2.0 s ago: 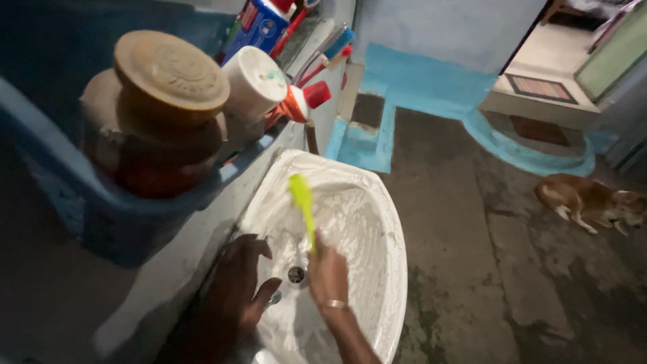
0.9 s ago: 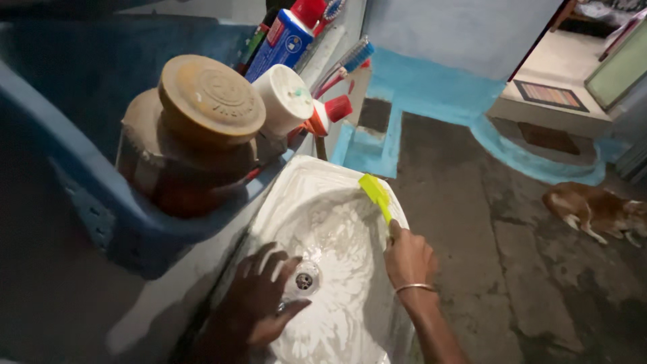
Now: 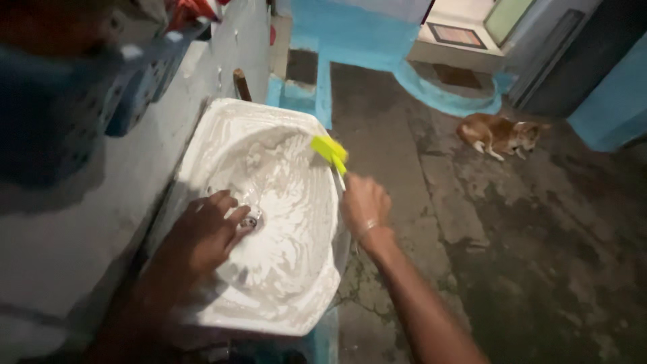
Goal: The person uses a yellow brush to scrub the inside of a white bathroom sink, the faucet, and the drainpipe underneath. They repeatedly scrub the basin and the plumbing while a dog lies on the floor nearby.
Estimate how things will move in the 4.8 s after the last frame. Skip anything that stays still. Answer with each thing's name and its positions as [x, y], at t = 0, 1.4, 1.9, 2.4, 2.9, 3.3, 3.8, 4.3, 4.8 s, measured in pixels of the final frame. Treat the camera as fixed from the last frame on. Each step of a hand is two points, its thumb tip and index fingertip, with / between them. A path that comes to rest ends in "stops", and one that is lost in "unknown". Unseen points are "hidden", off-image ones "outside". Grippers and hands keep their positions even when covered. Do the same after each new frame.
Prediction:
yellow scrub brush: [337, 162] [356, 236] [323, 303] [252, 304] [251, 308] [300, 300] [241, 250] [236, 255] [238, 243]
left hand: [244, 229]/[247, 209] [246, 209]/[236, 206] [242, 210]/[234, 202] [239, 204]/[242, 192] [239, 216]/[242, 195] [232, 213]/[229, 193] [232, 210]/[225, 174] [233, 213]/[221, 171] [187, 187]/[196, 203]
right hand: [355, 188]/[351, 183] [379, 293]/[374, 282] [366, 358]/[354, 328] [301, 353]/[289, 325] [306, 347]/[288, 316] [340, 336]/[329, 310] [250, 261]/[244, 267] [250, 265]/[243, 261] [253, 254]/[258, 255]

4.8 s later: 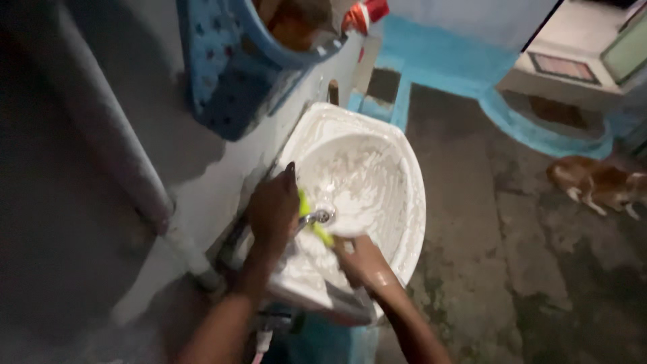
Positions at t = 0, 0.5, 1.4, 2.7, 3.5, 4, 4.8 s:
yellow scrub brush: [318, 230] [317, 223] [314, 209] [311, 230] [350, 219] [353, 180] [354, 169]
left hand: [290, 171]/[292, 187] [285, 162]/[286, 187] [289, 175]/[281, 179] [283, 180]/[278, 198] [294, 177]/[286, 197] stops
right hand: [331, 242]/[333, 245] [333, 241]/[328, 236] [319, 225]/[326, 225] [328, 251]/[331, 248] [371, 237]/[369, 236] [366, 212]/[365, 214] [356, 187]/[359, 185]

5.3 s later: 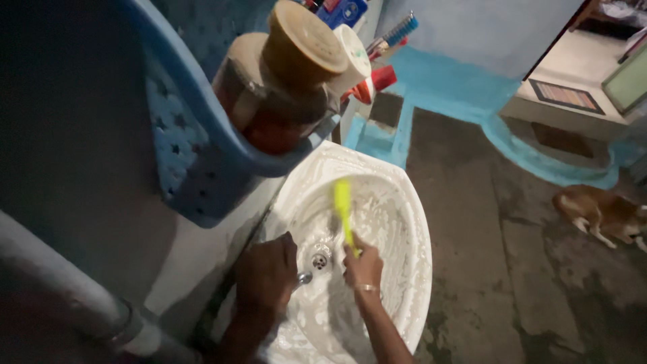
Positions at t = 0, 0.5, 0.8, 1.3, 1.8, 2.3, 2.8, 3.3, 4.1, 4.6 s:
yellow scrub brush: [345, 214] [331, 180] [313, 233] [325, 202] [333, 164] [337, 173] [344, 168] [325, 208] [332, 220] [333, 294]
left hand: [293, 239]/[286, 261] [295, 249]/[288, 258] [298, 249]/[292, 256] [297, 259]/[289, 264] [298, 251]/[292, 261] [292, 258]/[286, 260] [291, 252]/[280, 258] [291, 261]/[281, 272] [291, 255]/[282, 268] [289, 274]/[282, 264]
right hand: [344, 244]/[351, 233] [341, 206]/[340, 197] [331, 259]/[326, 246] [333, 218]/[336, 221] [335, 187]/[335, 187] [352, 200]/[352, 192] [354, 198]/[355, 194] [333, 239]/[336, 246] [331, 258]/[334, 245] [346, 331]/[348, 307]

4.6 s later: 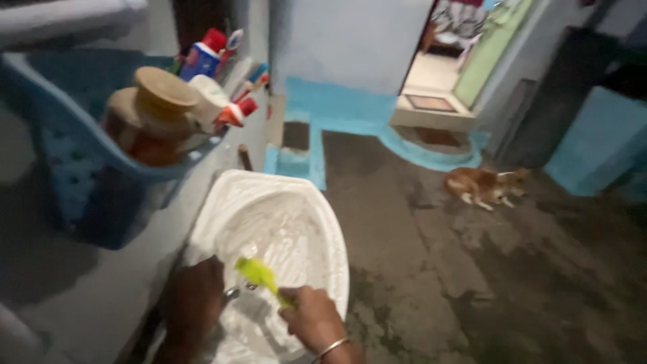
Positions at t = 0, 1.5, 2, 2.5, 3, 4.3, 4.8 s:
yellow scrub brush: [268, 281] [270, 279] [279, 261] [292, 253] [284, 278] [263, 286] [264, 304]
left hand: [224, 276]/[215, 270] [220, 261]/[211, 266] [195, 258]/[187, 263] [180, 246]/[171, 243] [275, 265]/[262, 251] [295, 293]/[284, 289] [261, 262]/[239, 252]
right hand: [284, 307]/[284, 289] [279, 242]/[270, 267] [265, 217]/[271, 250] [270, 199]/[275, 227] [275, 246]/[249, 244] [320, 286]/[321, 282] [291, 245]/[287, 259]

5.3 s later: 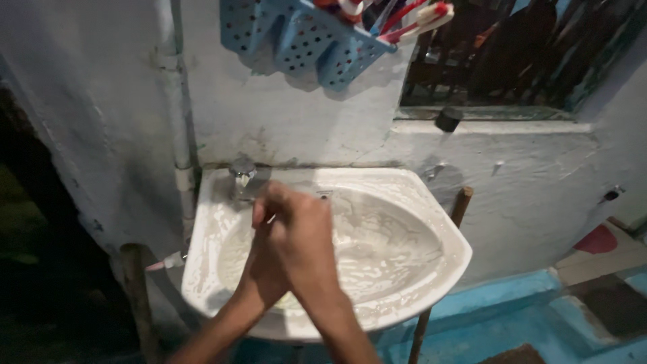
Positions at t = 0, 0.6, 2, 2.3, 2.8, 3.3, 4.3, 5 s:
yellow scrub brush: [287, 300] [238, 261] hidden [316, 285] [334, 270] [352, 255] hidden [376, 269]
left hand: [314, 250]/[299, 226] [301, 270]/[300, 253] [323, 268]/[311, 242] [323, 241]/[318, 242] [347, 262]/[340, 256] [351, 263]/[341, 249] [370, 260]/[358, 249] [381, 248]/[362, 229]
right hand: [277, 212]/[256, 214] [286, 244]/[268, 238] [317, 247]/[299, 244] [305, 207]/[281, 214] [340, 231]/[322, 226] [354, 212]/[343, 215] [351, 215]/[335, 215] [378, 200]/[362, 208]

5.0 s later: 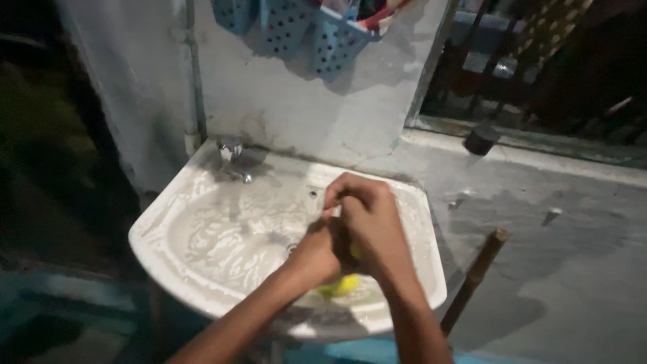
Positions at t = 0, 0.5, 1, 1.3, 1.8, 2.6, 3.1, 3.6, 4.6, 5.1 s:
yellow scrub brush: [344, 281] [360, 286] [377, 267] [375, 218] [389, 204] [386, 219] [433, 210] [444, 222] [436, 247] [420, 249]
left hand: [366, 264]/[355, 239] [366, 283]/[361, 265] [378, 268]/[372, 267] [373, 232]/[375, 231] [365, 213]/[377, 209] [373, 220]/[386, 218] [405, 220]/[413, 217] [420, 230]/[431, 223] [426, 257]/[436, 240] [421, 257]/[431, 245]
right hand: [355, 205]/[335, 208] [370, 207]/[350, 203] [371, 203]/[353, 206] [389, 183]/[371, 190] [408, 180]/[388, 181] [412, 178]/[394, 187] [463, 177]/[444, 183] [481, 188]/[462, 194] [478, 196]/[459, 201] [464, 210]/[441, 218]

